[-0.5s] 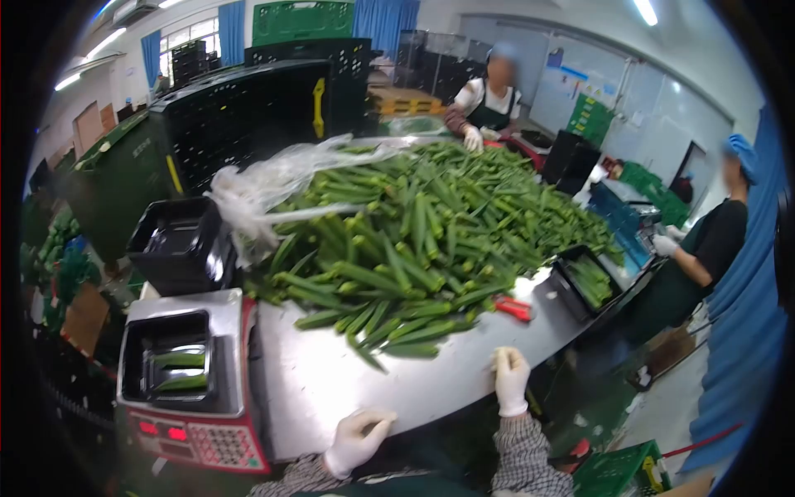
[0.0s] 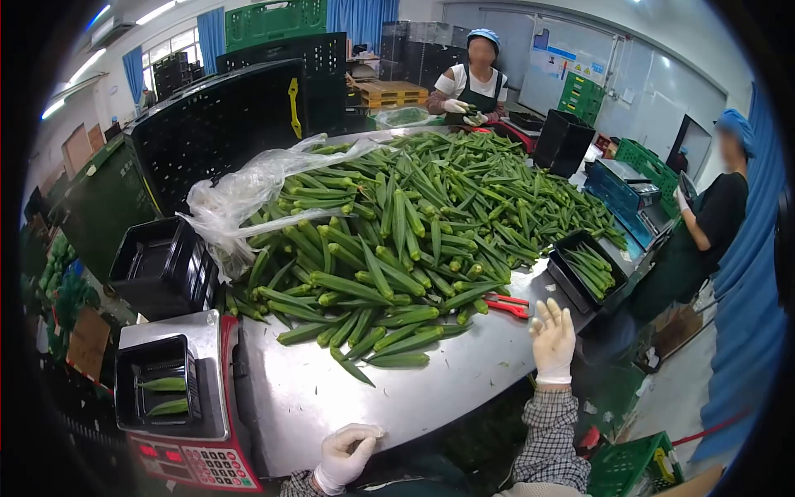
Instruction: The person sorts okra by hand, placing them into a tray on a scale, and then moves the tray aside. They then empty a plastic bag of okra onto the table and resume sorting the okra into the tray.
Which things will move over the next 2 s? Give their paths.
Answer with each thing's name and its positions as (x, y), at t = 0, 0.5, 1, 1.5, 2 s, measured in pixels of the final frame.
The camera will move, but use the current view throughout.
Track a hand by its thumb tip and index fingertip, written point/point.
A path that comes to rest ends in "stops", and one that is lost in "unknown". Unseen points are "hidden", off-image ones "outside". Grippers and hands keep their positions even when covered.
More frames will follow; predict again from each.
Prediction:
right hand: (569, 313)/(550, 303) (548, 343)/(557, 293) (465, 322)/(441, 320) (473, 355)/(449, 356) (474, 353)/(450, 354)

